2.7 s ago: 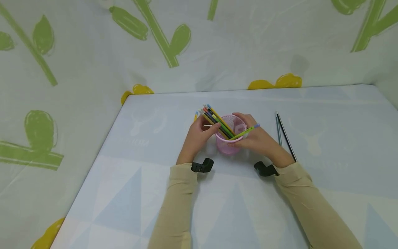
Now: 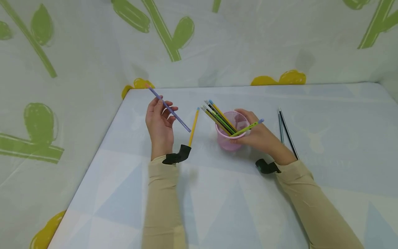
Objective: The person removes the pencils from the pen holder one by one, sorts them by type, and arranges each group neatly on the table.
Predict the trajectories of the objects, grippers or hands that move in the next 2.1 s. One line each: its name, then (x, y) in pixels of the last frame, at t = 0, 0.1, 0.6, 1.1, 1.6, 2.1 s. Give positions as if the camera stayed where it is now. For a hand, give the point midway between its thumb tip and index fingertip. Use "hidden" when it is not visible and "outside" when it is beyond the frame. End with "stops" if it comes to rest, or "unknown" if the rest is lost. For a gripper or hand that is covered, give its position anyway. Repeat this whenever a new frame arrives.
purple pencil with pink eraser: (170, 109) (175, 108) (182, 119) (189, 123) (191, 126) (190, 126)
left hand: (161, 97) (168, 100) (180, 111) (191, 121) stops

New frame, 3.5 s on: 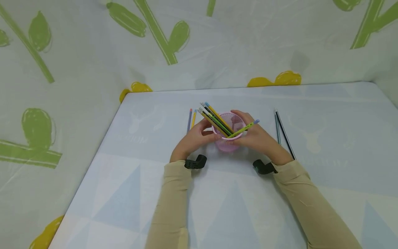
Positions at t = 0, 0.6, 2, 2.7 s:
left hand: (219, 127) (226, 130) (229, 132) (228, 133)
right hand: (229, 126) (231, 126) (217, 133) (228, 133)

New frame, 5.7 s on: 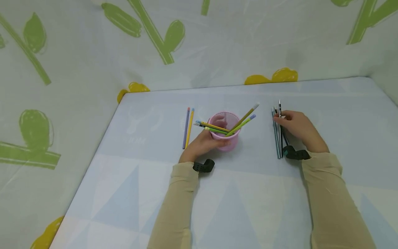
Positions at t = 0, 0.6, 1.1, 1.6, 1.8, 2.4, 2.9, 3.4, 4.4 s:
teal striped pencil: (275, 133) (275, 134) (266, 134) (257, 135) stops
right hand: (275, 116) (274, 119) (274, 118) (272, 114) (268, 113) (253, 115) (241, 122) (238, 128) (227, 122)

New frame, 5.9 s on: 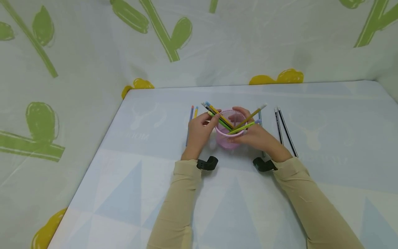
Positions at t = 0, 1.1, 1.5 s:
green pencil with black tip: (220, 122) (202, 113) (200, 113)
left hand: (219, 115) (191, 106) (188, 105)

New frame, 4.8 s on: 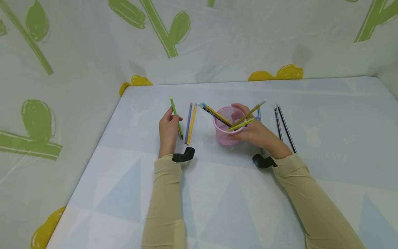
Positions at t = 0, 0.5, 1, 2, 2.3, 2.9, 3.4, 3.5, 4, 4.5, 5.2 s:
green pencil with black tip: (177, 118) (181, 121) (185, 122) stops
left hand: (173, 110) (179, 114) (184, 116) (188, 113) (192, 112) (196, 114) stops

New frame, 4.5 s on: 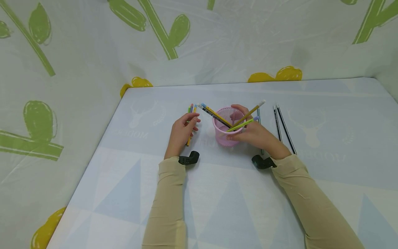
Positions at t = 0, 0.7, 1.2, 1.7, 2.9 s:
left hand: (196, 116) (197, 117) (202, 116) (209, 118) (226, 117)

